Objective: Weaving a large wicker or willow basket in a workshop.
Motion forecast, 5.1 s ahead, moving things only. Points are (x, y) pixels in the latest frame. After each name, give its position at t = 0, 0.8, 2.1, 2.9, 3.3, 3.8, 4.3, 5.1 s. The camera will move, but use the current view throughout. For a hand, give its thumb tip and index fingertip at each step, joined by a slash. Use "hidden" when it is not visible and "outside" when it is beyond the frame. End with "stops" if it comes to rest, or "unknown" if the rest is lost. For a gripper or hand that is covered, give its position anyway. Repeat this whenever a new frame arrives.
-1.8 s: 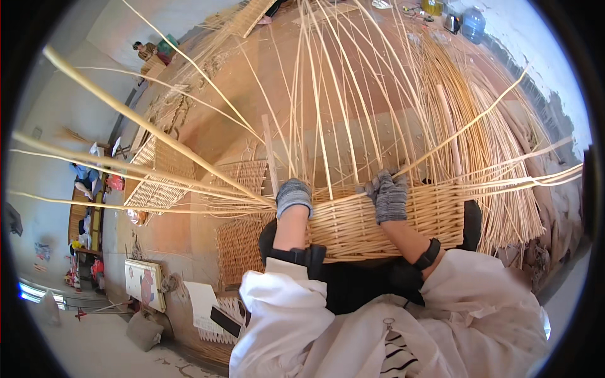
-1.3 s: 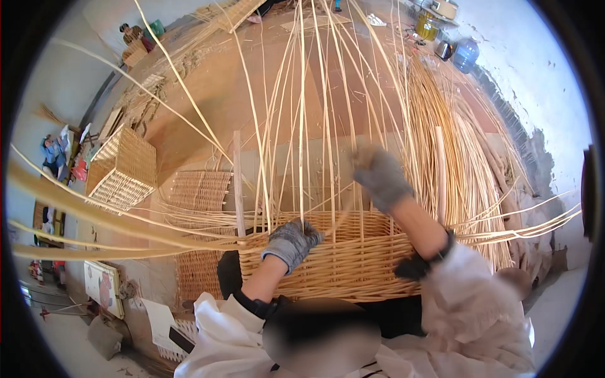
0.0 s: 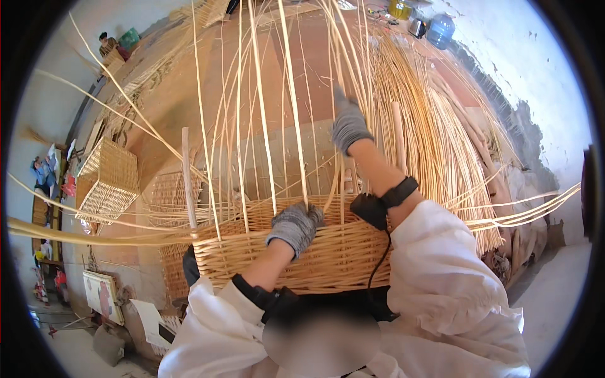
unfinished rectangular wicker basket: (302, 248) (326, 237) (216, 278) (238, 260) (240, 245) (263, 256) (271, 246) (287, 250)
left hand: (318, 207)/(310, 213) (339, 174)/(300, 171) (168, 257)/(159, 242) (183, 277)/(178, 262) (234, 246)/(211, 211) (236, 233)/(232, 235) (308, 245)/(288, 207) (309, 222)/(293, 218)
right hand: (330, 106)/(349, 95) (418, 172)/(410, 173) (225, 253)/(224, 237) (241, 219)/(247, 217) (226, 175)/(233, 169) (301, 199)/(300, 192) (288, 161)/(283, 157) (367, 166)/(352, 151)

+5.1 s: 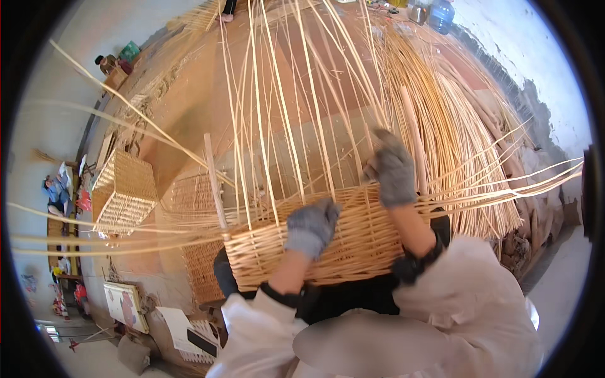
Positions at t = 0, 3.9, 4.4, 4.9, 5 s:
unfinished rectangular wicker basket: (323, 238) (268, 254) (262, 263) (295, 255) (294, 254)
left hand: (342, 209)/(325, 207) (212, 231)/(213, 228) (206, 235)/(206, 231) (288, 254)/(264, 218) (299, 245)/(269, 212)
right hand: (396, 148)/(380, 134) (214, 160)/(219, 153) (270, 197)/(271, 196) (294, 197)/(296, 192) (290, 178)/(287, 169)

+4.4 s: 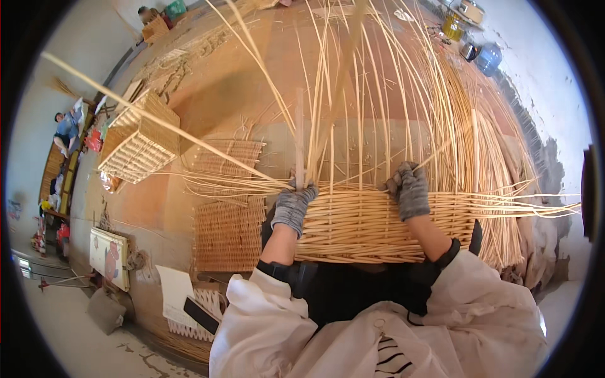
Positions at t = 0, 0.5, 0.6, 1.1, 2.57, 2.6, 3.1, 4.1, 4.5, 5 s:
unfinished rectangular wicker basket: (378, 223) (415, 220) (408, 221) (430, 212) (455, 203) (455, 202) (434, 205) (364, 220) (383, 233) (411, 219)
left hand: (315, 183)/(312, 180) (419, 214)/(400, 179) (422, 211)/(398, 177) (470, 207)/(451, 184) (479, 173)/(477, 177) (481, 170)/(475, 172) (380, 187)/(369, 177) (311, 206)/(298, 191) (323, 217)/(310, 207) (387, 217)/(378, 181)
right hand: (411, 162)/(410, 162) (420, 171)/(423, 167) (415, 156)/(415, 147) (467, 151)/(467, 144) (493, 192)/(491, 188) (491, 193)/(491, 188) (516, 160)/(519, 152) (348, 151)/(348, 154) (366, 153)/(363, 160) (405, 167)/(401, 168)

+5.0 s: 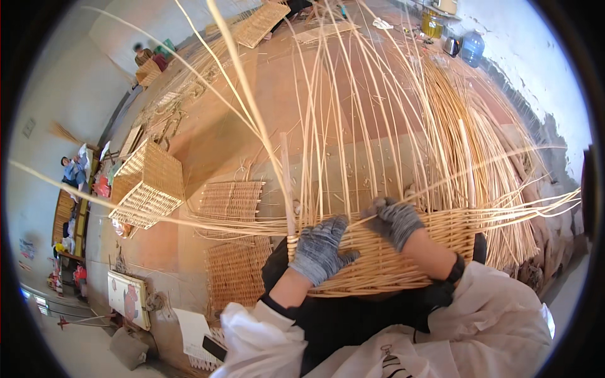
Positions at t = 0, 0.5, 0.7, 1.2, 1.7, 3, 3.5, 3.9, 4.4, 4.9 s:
unfinished rectangular wicker basket: (380, 250) (390, 245) (401, 240) (405, 237) (412, 229) (343, 262) (360, 246) (369, 245) (378, 244) (402, 234)
left hand: (355, 253)/(341, 219) (356, 212)/(338, 216) (396, 209)/(382, 193) (419, 196)/(406, 202) (445, 167)/(430, 155) (289, 242)/(279, 227) (302, 212)/(297, 211) (355, 235)/(340, 210) (423, 229)/(409, 202) (472, 210)/(460, 184)
right hand: (367, 200)/(365, 200) (408, 185)/(404, 183) (428, 177)/(425, 177) (475, 176)/(471, 175) (480, 176)/(475, 175) (336, 221)/(335, 216) (312, 148)/(317, 136) (399, 193)/(396, 192) (426, 179)/(425, 171) (466, 154)/(469, 131)

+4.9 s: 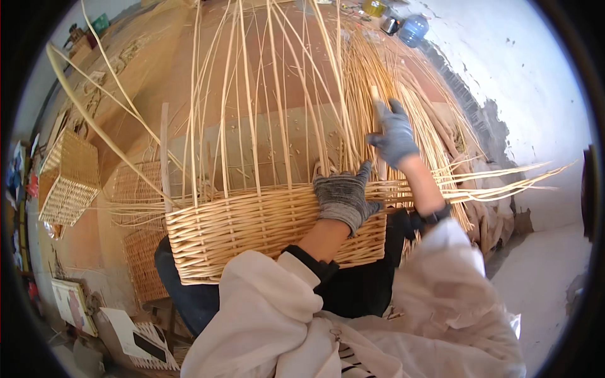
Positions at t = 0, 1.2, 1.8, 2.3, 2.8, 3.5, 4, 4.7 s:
unfinished rectangular wicker basket: (279, 232) (156, 250) (188, 213) (186, 249) (232, 273) (251, 253) (278, 235) (249, 231)
left hand: (379, 203)/(362, 168) (118, 226)/(129, 227) (152, 188)/(159, 190) (144, 234)/(147, 213) (144, 241)/(146, 238) (228, 222)/(202, 197) (241, 134)/(233, 119) (314, 205)/(280, 186)
right hand: (374, 130)/(380, 101) (44, 133)/(44, 139) (148, 86)/(150, 92) (77, 97)/(96, 114) (154, 205)/(155, 223) (242, 142)/(237, 142) (319, 159)/(317, 163) (330, 124)/(332, 105)

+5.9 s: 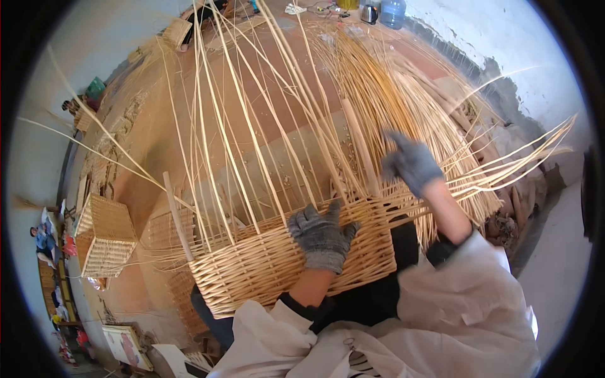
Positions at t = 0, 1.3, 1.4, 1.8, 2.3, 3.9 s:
unfinished rectangular wicker basket: (293, 255) (305, 270) (307, 271) outside (198, 351) (174, 366)
left hand: (354, 230)/(328, 197) (167, 282)/(181, 300) (161, 301)/(179, 314) (124, 377)/(152, 372) (224, 354)/(219, 344) outside
right hand: (390, 157)/(382, 135) (475, 114)/(452, 78) (488, 135)/(481, 102) (520, 269)/(488, 272) outside/(400, 335) (163, 348)/(187, 312)

